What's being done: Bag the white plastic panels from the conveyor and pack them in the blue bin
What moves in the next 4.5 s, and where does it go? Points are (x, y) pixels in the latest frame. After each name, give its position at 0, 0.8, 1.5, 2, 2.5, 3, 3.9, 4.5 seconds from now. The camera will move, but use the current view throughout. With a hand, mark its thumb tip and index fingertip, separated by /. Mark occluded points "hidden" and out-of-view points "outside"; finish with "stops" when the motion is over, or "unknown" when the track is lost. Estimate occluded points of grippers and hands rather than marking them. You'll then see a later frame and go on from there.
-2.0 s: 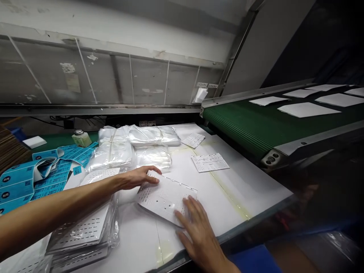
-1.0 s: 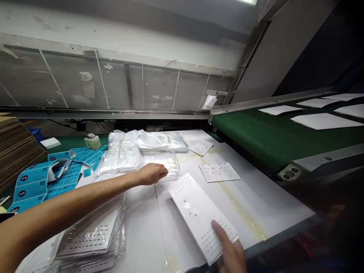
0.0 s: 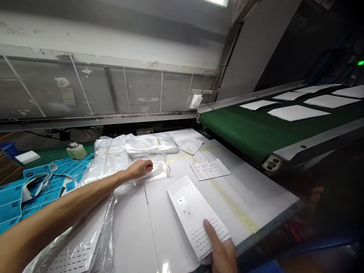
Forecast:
left hand: (152, 168)/(152, 170) (157, 174)/(156, 171) (155, 178)/(155, 181) (162, 176)/(156, 176) (158, 176)/(157, 174) (160, 180)/(158, 182) (158, 174)/(158, 177) (161, 187)/(160, 185)

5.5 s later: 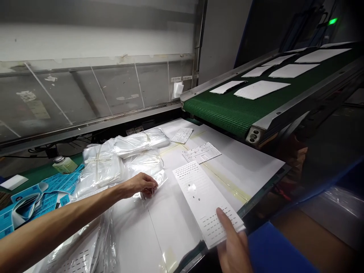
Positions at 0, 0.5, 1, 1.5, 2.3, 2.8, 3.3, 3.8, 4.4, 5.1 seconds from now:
pair of white slotted plastic panels: (207, 202) (187, 223) (192, 224) (187, 225) (188, 220) (186, 221) (175, 218) (171, 194) (158, 196) (157, 189)
clear plastic bag: (149, 179) (149, 189) (149, 192) (148, 196) (151, 196) (152, 200) (154, 199) (157, 193) (150, 186) (153, 179)
left hand: (158, 185)/(155, 191) (159, 185)/(157, 187) (160, 185)/(156, 186) (159, 191)/(160, 190) (163, 192)/(160, 189) (157, 184)/(157, 182) (153, 173)/(153, 169) (150, 171)/(150, 168) (148, 173)/(149, 172) (139, 174)/(141, 167)
right hand: (221, 211)/(224, 203) (197, 227)/(201, 216) (202, 228)/(206, 220) (195, 233)/(202, 229) (195, 232)/(201, 227) (194, 229)/(199, 222) (182, 226)/(184, 213) (180, 192)/(179, 185) (164, 188)/(167, 183) unknown

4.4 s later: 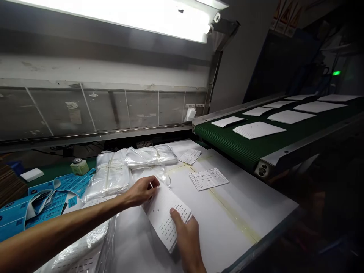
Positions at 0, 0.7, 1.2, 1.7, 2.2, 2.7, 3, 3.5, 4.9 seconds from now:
pair of white slotted plastic panels: (166, 214) (168, 206) (176, 216) (177, 216) (176, 215) (172, 209) (163, 205) (104, 188) hidden
clear plastic bag: (159, 202) (165, 195) (178, 199) (179, 205) (179, 215) (172, 212) (161, 210) (104, 191) hidden
white slotted plastic panel: (259, 130) (259, 130) (259, 130) (259, 130) (259, 130) (259, 130) (259, 130) hidden (239, 123)
left hand: (159, 188)/(159, 188) (155, 187)/(154, 181) (172, 218)/(179, 208) (172, 219)/(180, 203) (170, 224)/(177, 209) (169, 218)/(172, 209) (154, 215)/(159, 214) (77, 205)/(77, 174) (185, 146)/(186, 136)

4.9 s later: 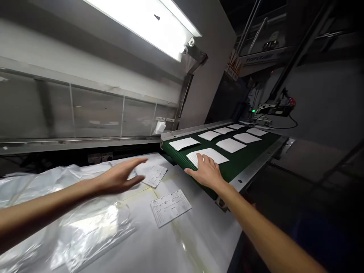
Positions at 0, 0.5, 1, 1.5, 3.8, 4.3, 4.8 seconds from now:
white slotted plastic panel: (208, 157) (215, 153) (188, 208) outside hidden hidden outside
white slotted plastic panel: (184, 143) (184, 132) outside outside hidden hidden outside
clear plastic bag: hidden hidden hidden hidden (88, 240) (88, 254) outside
left hand: (144, 178)/(149, 161) (180, 135)/(179, 138) (111, 209)/(117, 239) outside outside outside outside
right hand: (187, 167)/(197, 153) (205, 157)/(206, 151) unknown

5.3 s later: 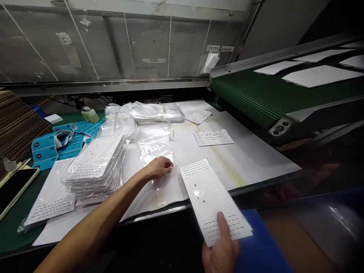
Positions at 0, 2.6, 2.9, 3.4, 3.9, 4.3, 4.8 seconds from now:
white slotted plastic panel: (213, 200) (190, 187) (193, 178) (185, 176) (178, 166) (172, 157) (172, 161)
white slotted plastic panel: (215, 200) (192, 185) (194, 177) (186, 175) (179, 165) (174, 157) (173, 158)
clear plastic bag: (161, 171) (160, 176) (169, 168) (169, 164) (173, 152) (172, 153) (176, 149)
left hand: (172, 170)/(173, 172) (167, 150)/(168, 152) (171, 157)/(172, 161) (164, 144)/(170, 144) (164, 145)/(167, 138) (161, 135)/(168, 138) (166, 158)/(170, 149)
right hand: (218, 215)/(223, 209) (201, 189)/(199, 187) (201, 177)/(204, 174) (194, 177)/(197, 179) unknown

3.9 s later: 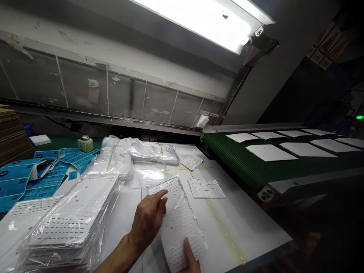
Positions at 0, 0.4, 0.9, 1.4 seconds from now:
white slotted plastic panel: (175, 230) (171, 217) (173, 226) (170, 221)
white slotted plastic panel: (177, 228) (173, 217) (174, 223) (172, 218)
left hand: (166, 202)/(168, 192) (166, 193)/(170, 193) (169, 224)/(172, 209) (163, 228)/(165, 217)

